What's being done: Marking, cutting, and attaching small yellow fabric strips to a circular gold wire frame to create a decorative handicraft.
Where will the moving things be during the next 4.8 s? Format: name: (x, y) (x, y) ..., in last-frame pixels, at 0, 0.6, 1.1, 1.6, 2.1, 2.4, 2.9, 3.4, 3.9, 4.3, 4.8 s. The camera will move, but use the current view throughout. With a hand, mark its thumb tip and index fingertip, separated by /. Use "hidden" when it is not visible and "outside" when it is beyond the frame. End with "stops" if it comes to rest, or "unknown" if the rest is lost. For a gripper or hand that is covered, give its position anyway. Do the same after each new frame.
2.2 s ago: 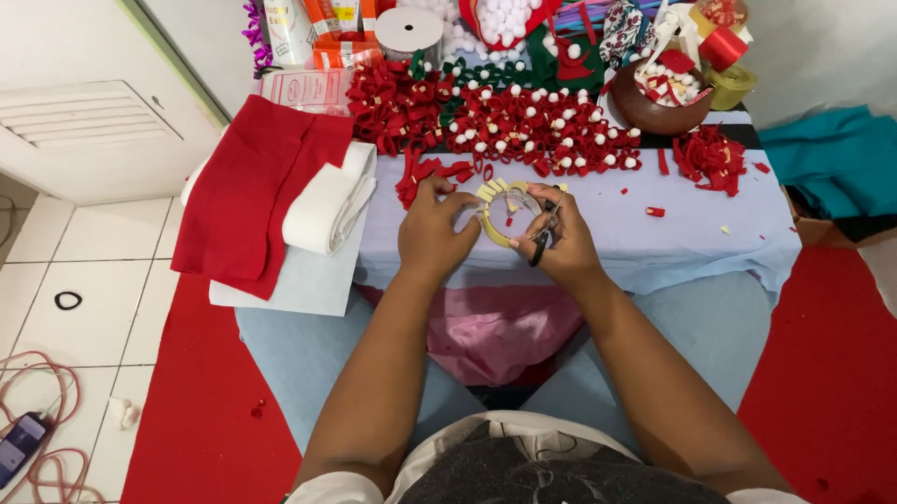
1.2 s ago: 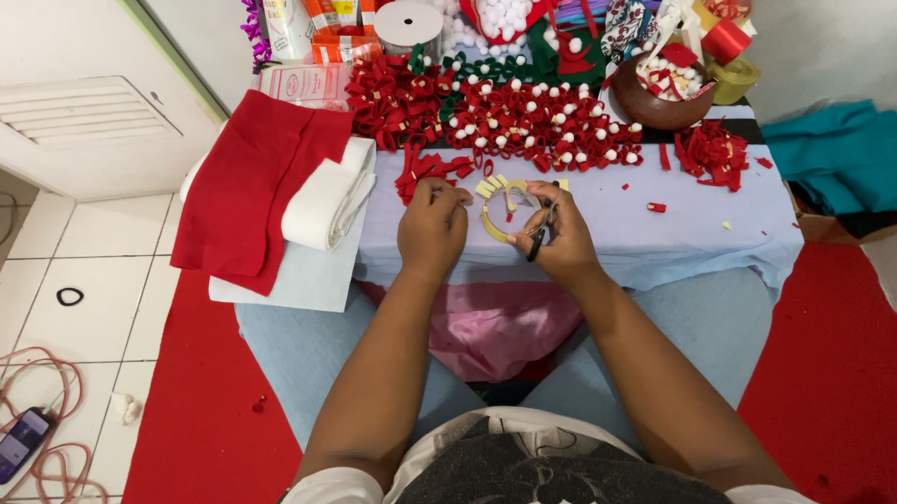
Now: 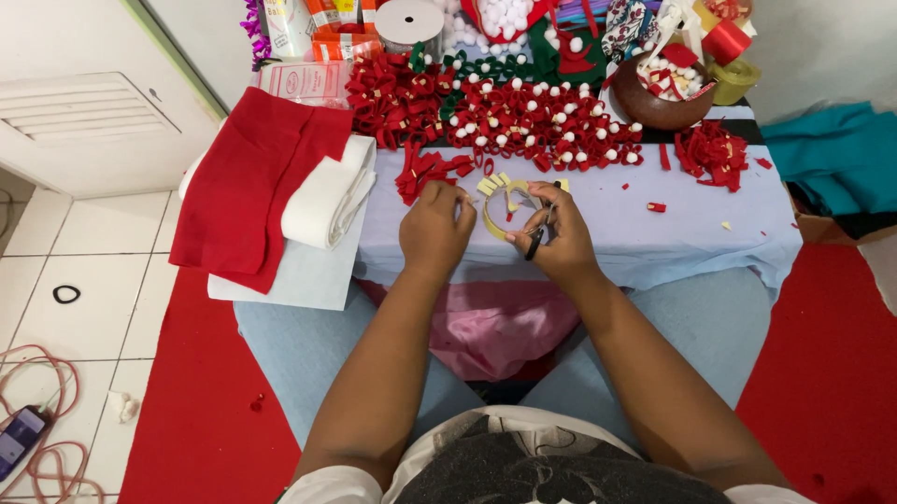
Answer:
black-handled scissors: (540, 231) (543, 228) (624, 220) (601, 220) (600, 220) (599, 220) (600, 219) (598, 219) (597, 219) (604, 220) (608, 220)
long yellow strip: (510, 202) (514, 201) (620, 181) (589, 194) (584, 194) (584, 194) (586, 193) (585, 193) (585, 194) (594, 191) (598, 192)
left hand: (464, 205)/(462, 202) (461, 202)/(469, 176) (449, 203)/(455, 171) (450, 188)/(453, 173) (441, 186)/(441, 154) (443, 184)/(455, 183) (433, 179)/(448, 218) (416, 173)/(424, 155) (414, 171)/(417, 176) (439, 186)/(440, 178) (452, 193)/(455, 186)
right hand: (507, 233)/(534, 192) (508, 233)/(537, 192) (585, 210)/(635, 185) (568, 213)/(606, 189) (569, 213)/(604, 190) (571, 212)/(604, 190) (572, 211)/(603, 190) (571, 211)/(602, 188) (571, 211)/(600, 189) (575, 211)/(611, 188) (579, 212)/(616, 188)

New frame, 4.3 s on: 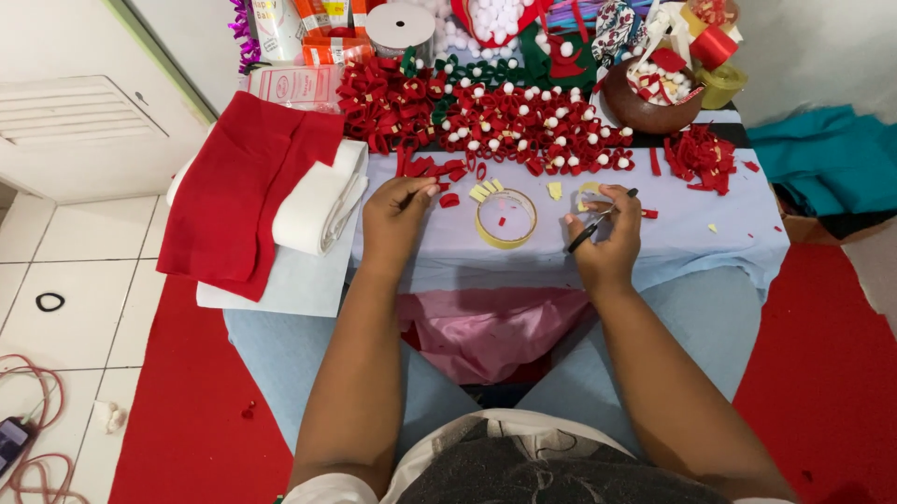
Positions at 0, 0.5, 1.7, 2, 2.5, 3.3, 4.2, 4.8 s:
black-handled scissors: (597, 223) (601, 223) (618, 221) (573, 245) (566, 238) (541, 277) stops
long yellow strip: (587, 195) (591, 195) (580, 208) (522, 241) (518, 243) (496, 237) (507, 244) (506, 244)
left hand: (433, 190)/(434, 182) (446, 197)/(449, 190) (529, 250)/(508, 265) (520, 231)/(508, 219) (506, 243)/(516, 246) (492, 245)/(505, 224) (501, 248)/(507, 208) (500, 245)/(507, 210)
right hand: (568, 214)/(604, 191) (572, 215)/(608, 191) (592, 214)/(622, 196) (537, 249)/(561, 216) (535, 242)/(548, 211) (520, 303)/(536, 289) (515, 299)/(528, 287) (514, 292)/(525, 286)

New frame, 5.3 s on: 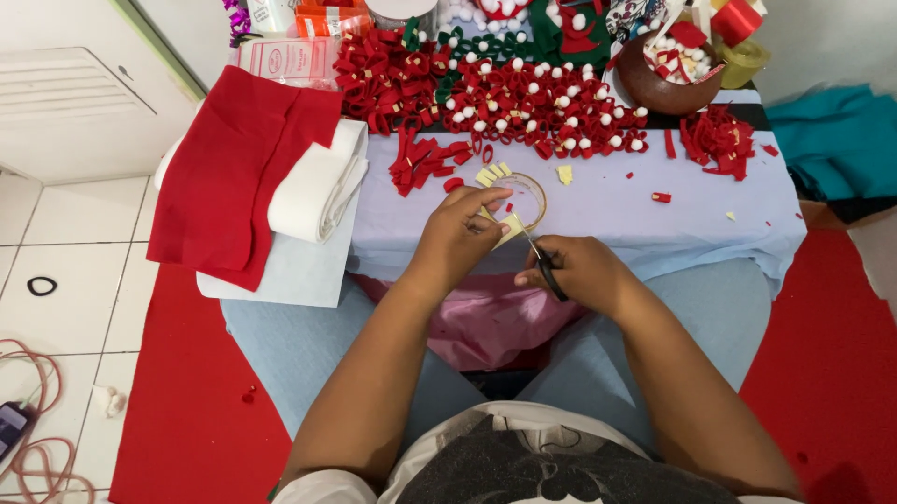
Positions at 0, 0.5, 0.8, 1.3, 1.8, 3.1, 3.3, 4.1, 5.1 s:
black-handled scissors: (542, 263) (524, 270) (524, 271) (523, 280) (519, 271) (520, 267) (521, 267) (512, 275) (555, 306)
long yellow strip: (506, 231) (491, 230) (489, 228) (485, 224) (482, 220) (489, 228) (480, 224) hidden hidden
left hand: (502, 230)/(509, 191) (501, 227)/(514, 219) (509, 234)/(510, 225) (512, 229)/(511, 224) (486, 225)/(498, 177) (496, 231)/(507, 187) (490, 227)/(502, 203) (502, 230)/(505, 222) (521, 214)/(518, 193)
right hand: (520, 281)/(529, 273) (507, 277)/(522, 282) (513, 278)/(523, 260) (511, 282)/(517, 265) (492, 286)/(516, 288) (498, 282)/(516, 285) (498, 274)/(518, 284) (495, 274)/(503, 278) (531, 328)/(537, 311)

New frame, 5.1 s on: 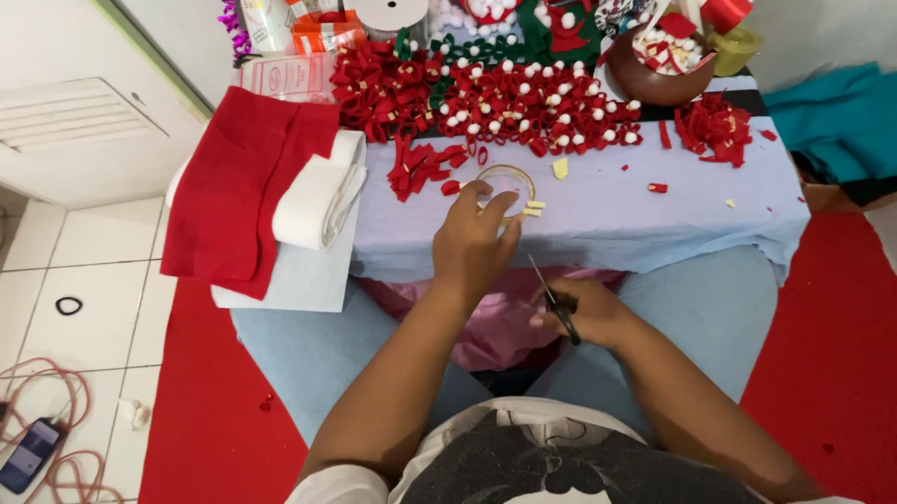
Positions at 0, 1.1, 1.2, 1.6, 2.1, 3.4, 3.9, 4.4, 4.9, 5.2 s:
black-handled scissors: (556, 304) (554, 276) (554, 276) (553, 276) (552, 275) (549, 260) (548, 261) (552, 272) (546, 297) (539, 302)
left hand: (515, 213)/(511, 194) (514, 240)/(517, 197) (515, 241)/(518, 197) (514, 241)/(515, 198) (513, 242)/(514, 200) (534, 236)/(523, 214) (538, 236)/(523, 213) (540, 233)/(526, 216) (523, 236)/(522, 220) (519, 237)/(513, 213)
right hand: (534, 326)/(540, 310) (528, 286)/(556, 290) (530, 289)/(553, 289) (530, 286)/(554, 287) (528, 286)/(551, 283) (547, 268)/(545, 246) (550, 269)/(548, 251) (537, 274)/(544, 260) (525, 304)/(530, 280) (520, 318)/(524, 290)

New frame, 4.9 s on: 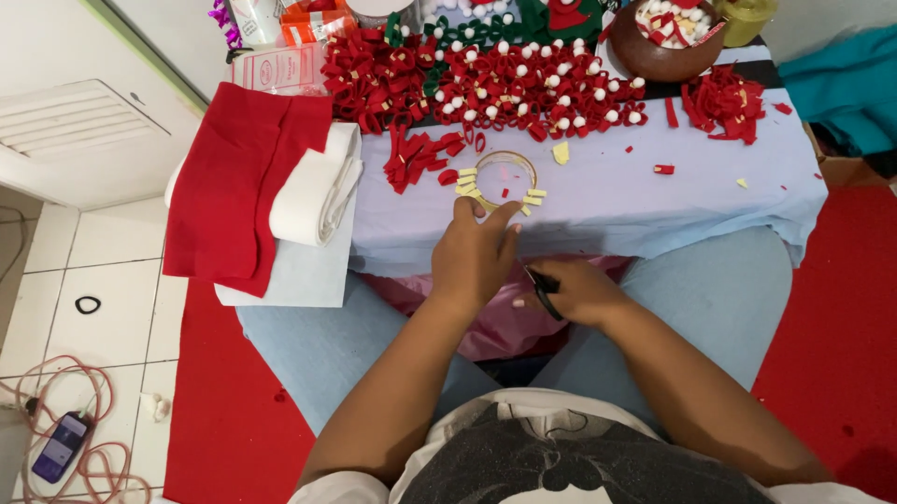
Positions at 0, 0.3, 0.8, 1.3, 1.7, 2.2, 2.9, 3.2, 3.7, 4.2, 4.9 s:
black-handled scissors: (541, 288) (535, 294) (535, 298) (558, 272) (564, 270) (562, 266) (575, 263) (579, 258) (548, 271) (540, 263) (539, 263)
long yellow strip: hidden hidden hidden (512, 238) hidden hidden (543, 259) (542, 257) (497, 226) (508, 234) (511, 234)
left hand: (512, 228)/(513, 210) (509, 229)/(503, 204) (516, 198)/(517, 195) (499, 237)/(499, 189) (529, 262)/(548, 221) (534, 265)/(549, 236) (539, 261)/(538, 257) (533, 260)/(536, 258) (492, 225)/(494, 230) (501, 234)/(504, 236) (506, 235)/(509, 238)
right hand: (519, 297)/(525, 271) (515, 311)/(520, 281) (517, 313)/(519, 283) (534, 270)/(537, 246) (541, 267)/(547, 248) (543, 265)/(547, 250) (551, 259)/(559, 249) (552, 254)/(564, 242) (518, 282)/(539, 274) stops

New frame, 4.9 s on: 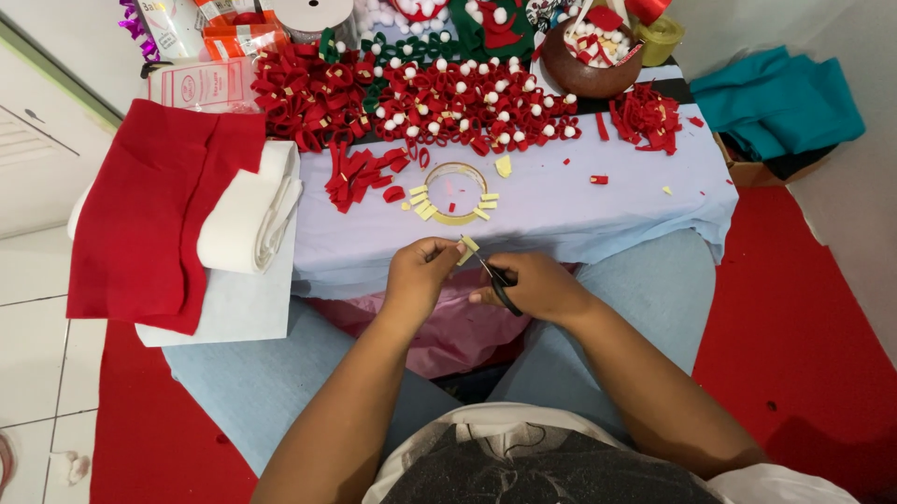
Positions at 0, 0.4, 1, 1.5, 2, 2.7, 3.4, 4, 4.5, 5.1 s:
black-handled scissors: (495, 277) (496, 278) (495, 277) (497, 277) (496, 273) (501, 280) (510, 276) (511, 282) (497, 258) (493, 250)
small yellow strip piece: hidden hidden hidden hidden hidden (473, 245) (486, 240) (484, 251) (475, 213) (474, 212)
left hand: (460, 251)/(464, 253) (459, 250)/(463, 251) (461, 251)/(463, 252) (461, 249)/(463, 251) (460, 251)/(464, 252) (464, 256)/(468, 251) (466, 258)/(455, 226) (468, 260)/(457, 224) (452, 260)/(452, 220) (460, 262)/(463, 213)
right hand: (471, 293)/(498, 293) (474, 295)/(499, 292) (473, 295)/(495, 291) (474, 294)/(501, 292) (473, 294)/(495, 290) (474, 294)/(493, 284) (486, 298)/(496, 279) (487, 299)/(507, 287) (477, 247)/(469, 254) (486, 225)/(470, 256)

